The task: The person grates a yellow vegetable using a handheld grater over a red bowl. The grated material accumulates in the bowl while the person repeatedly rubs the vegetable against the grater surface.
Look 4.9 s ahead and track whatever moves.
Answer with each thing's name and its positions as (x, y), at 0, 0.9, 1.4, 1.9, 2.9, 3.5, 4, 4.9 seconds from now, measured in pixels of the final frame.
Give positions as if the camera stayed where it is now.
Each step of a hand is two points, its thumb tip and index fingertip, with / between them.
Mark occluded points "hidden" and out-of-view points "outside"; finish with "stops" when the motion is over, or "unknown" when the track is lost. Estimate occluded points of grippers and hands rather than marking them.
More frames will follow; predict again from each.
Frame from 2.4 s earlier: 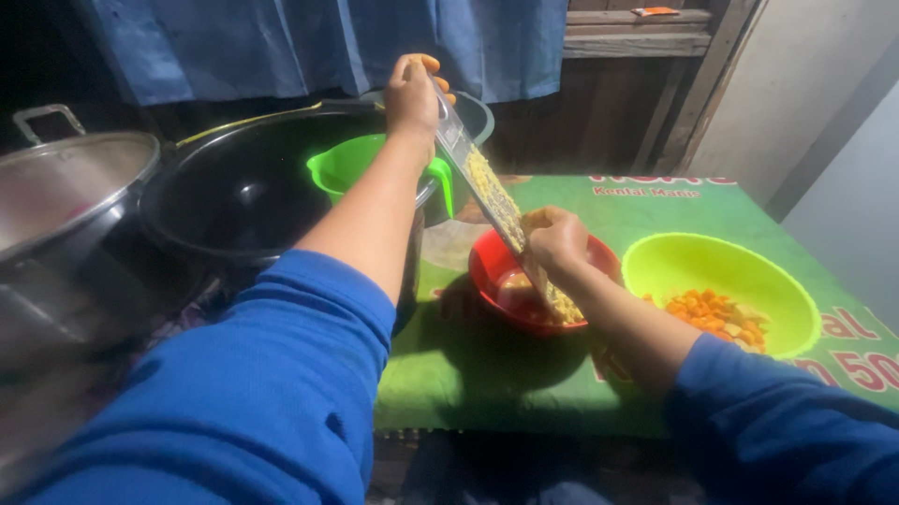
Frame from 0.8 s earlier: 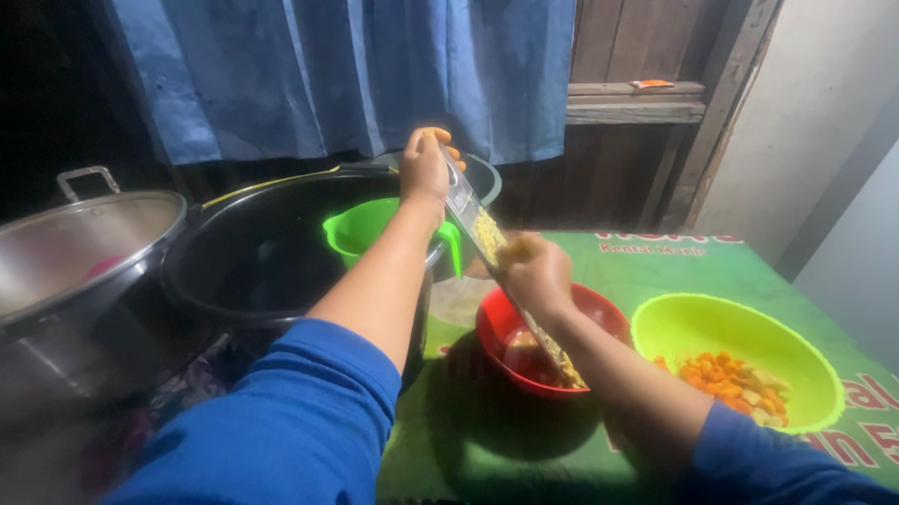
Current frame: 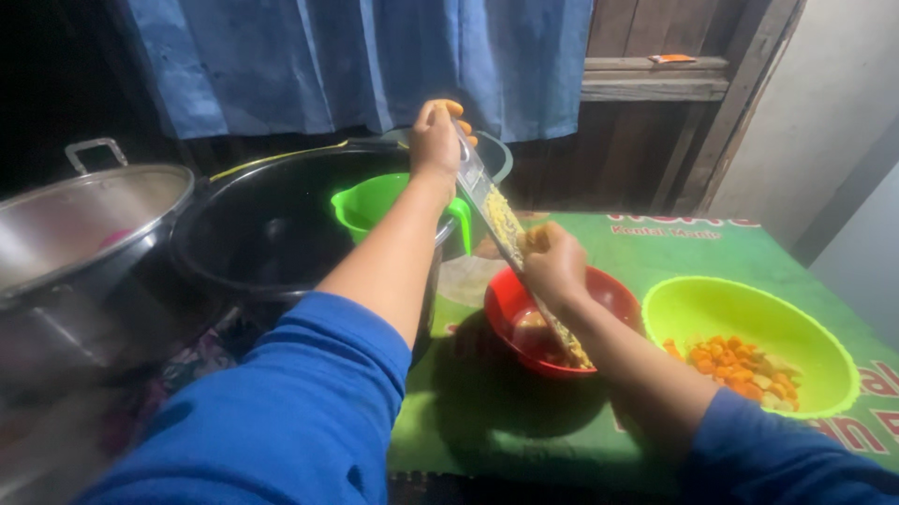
small yellow ginger stub: (523, 244) (570, 307) (579, 326) hidden hidden hidden hidden hidden
pale yellow ginger piece: hidden hidden hidden hidden (653, 288) (546, 272) (564, 285) (548, 275)
left hand: (440, 106)/(459, 109) (445, 105)/(465, 111) (445, 107)/(462, 112) (455, 110)/(468, 110) (457, 109)/(465, 106) (456, 114)/(465, 108) stops
right hand: (526, 247)/(530, 242) (574, 305)/(573, 298) (589, 323)/(575, 315) (698, 319)/(698, 311) (657, 289)/(662, 278) (547, 278)/(549, 259) (566, 284)/(577, 268) (543, 272)/(550, 266)

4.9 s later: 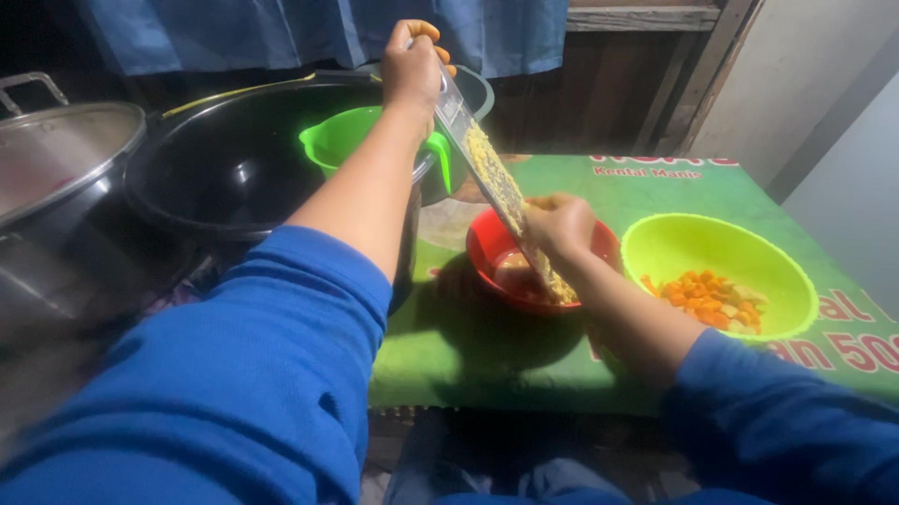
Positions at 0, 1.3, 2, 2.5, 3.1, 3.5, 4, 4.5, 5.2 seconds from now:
flat metal grater: (492, 174) (491, 184) (490, 175) (488, 179) (484, 175) (488, 166) (487, 166) (488, 163) (475, 154)
pale yellow ginger piece: (525, 213) (480, 146) (492, 161) (470, 126) (478, 149) (553, 257) (557, 263) (554, 258) (549, 255)
left hand: (426, 43)/(438, 34) (427, 42)/(438, 33) (428, 46)/(438, 35) (428, 46)/(440, 35) (428, 44)/(439, 35) (425, 46)/(437, 34) (427, 46)/(439, 34) (429, 42)/(441, 33) (415, 30)/(416, 32)
right hand: (520, 210)/(528, 204) (492, 155)/(493, 145) (492, 161)/(499, 159) (481, 133)/(483, 127) (485, 158)/(488, 150) (555, 257)/(558, 252) (553, 260)/(558, 249) (546, 259)/(553, 243) (548, 272)/(542, 265)

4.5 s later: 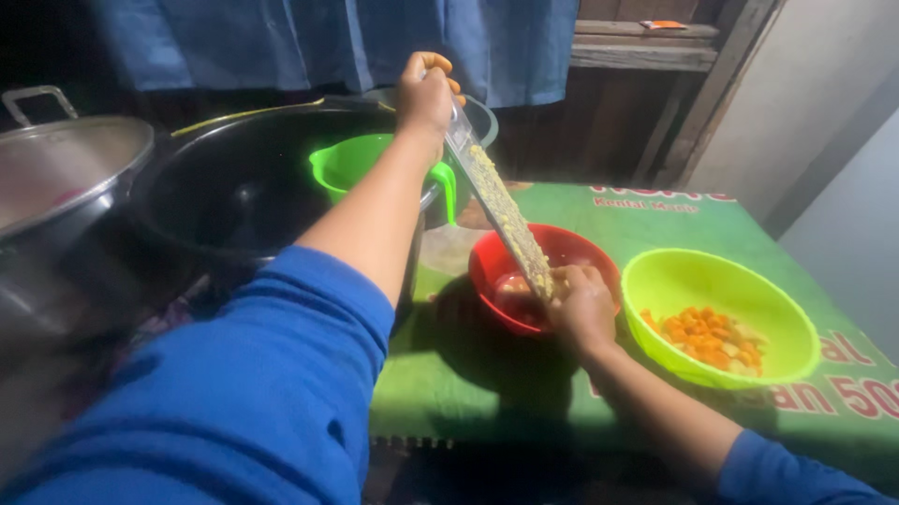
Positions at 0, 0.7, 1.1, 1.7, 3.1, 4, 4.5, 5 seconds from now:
flat metal grater: (493, 194) (483, 191) (488, 187) (483, 189) (466, 155) (463, 149) (471, 149) (476, 165)
pale yellow ginger piece: (556, 288) (553, 286) (546, 269) (523, 236) (509, 217) (474, 169) (509, 213) (512, 216)
left hand: (438, 77)/(450, 68) (426, 70)/(427, 72) (418, 90)/(428, 95) (422, 112)/(433, 111) (397, 63)/(419, 73) (409, 70)/(421, 75) (414, 66)/(429, 68) (423, 77)/(442, 81)
right hand: (548, 289)/(555, 273) (552, 304)/(545, 296) (548, 272)/(549, 265) (526, 234)/(523, 233) (510, 217)/(514, 218) (478, 171)/(481, 174) (511, 216)/(516, 216) (512, 217)/(518, 219)

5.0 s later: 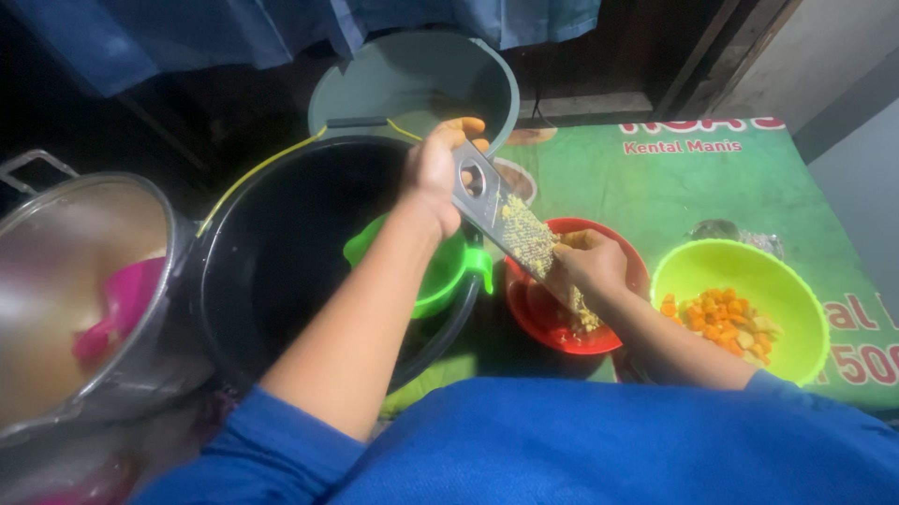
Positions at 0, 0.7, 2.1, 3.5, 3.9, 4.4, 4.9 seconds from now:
pale yellow ginger piece: (556, 244) (545, 236) (557, 241) (542, 233) (526, 228) stops
left hand: (457, 129)/(478, 124) (452, 135)/(466, 139) stops
right hand: (557, 248)/(562, 244) (542, 236)/(545, 229) (556, 242)/(559, 239) (542, 239)/(543, 233) (530, 234)/(529, 227) stops

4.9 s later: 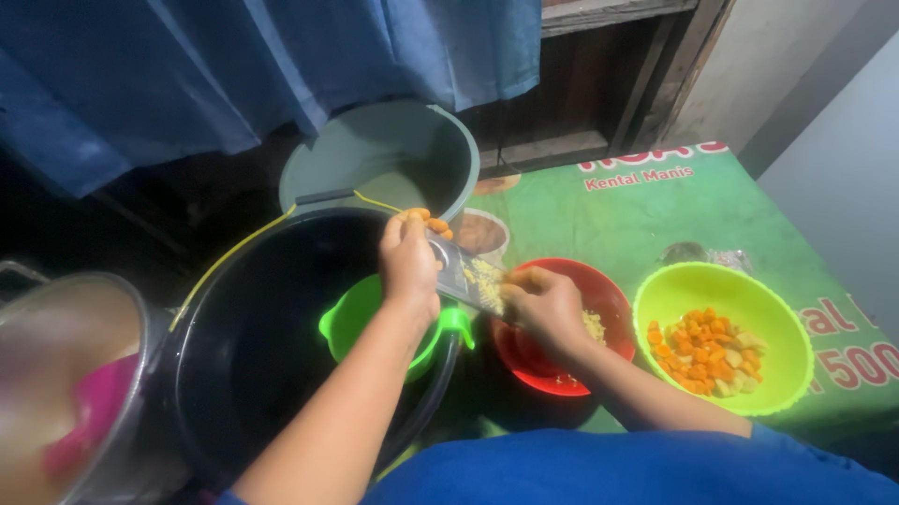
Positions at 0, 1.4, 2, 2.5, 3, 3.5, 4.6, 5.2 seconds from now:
pale yellow ginger piece: (503, 285) (499, 289) (501, 289) (477, 261) (570, 310) hidden (528, 292) (496, 278)
left hand: (415, 217)/(428, 214) (417, 215)/(428, 214) (416, 214)/(427, 213) (416, 213)/(429, 211) (435, 224)/(432, 207) (439, 220)/(437, 202) (426, 235)/(436, 215) (426, 241)/(435, 213)
right hand: (510, 293)/(508, 286) (508, 295)/(507, 287) (510, 298)/(507, 290) (487, 273)/(476, 257) (572, 336)/(564, 329) (580, 376)/(577, 349) (522, 290)/(524, 287) (507, 283)/(505, 284)

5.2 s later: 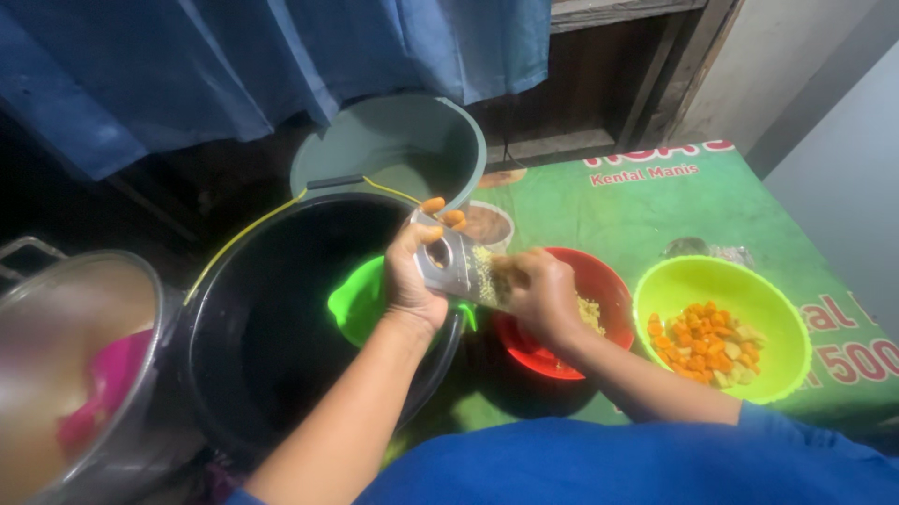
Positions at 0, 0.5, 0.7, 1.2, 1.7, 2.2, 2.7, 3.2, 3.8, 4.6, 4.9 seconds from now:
pale yellow ginger piece: (500, 269) (493, 272) (533, 290) (539, 295) (531, 290) (536, 291) (498, 272) (501, 277) (534, 294) (489, 267) (523, 281)
left hand: (432, 230)/(441, 203) (431, 230)/(440, 204) (432, 230)/(441, 203) (434, 232)/(443, 205) (433, 224)/(444, 201) (445, 194)/(455, 195) (447, 202)/(444, 208) (452, 218)/(443, 214) stops
right hand: (511, 275)/(509, 275) (515, 286)/(505, 278) (525, 285)/(530, 286) (533, 290)/(537, 294) (527, 287)/(535, 292) (529, 290)/(535, 291) (504, 279)/(499, 269) (511, 282)/(504, 271) (526, 291)/(526, 284) (505, 283)/(495, 271) (523, 284)/(521, 278)

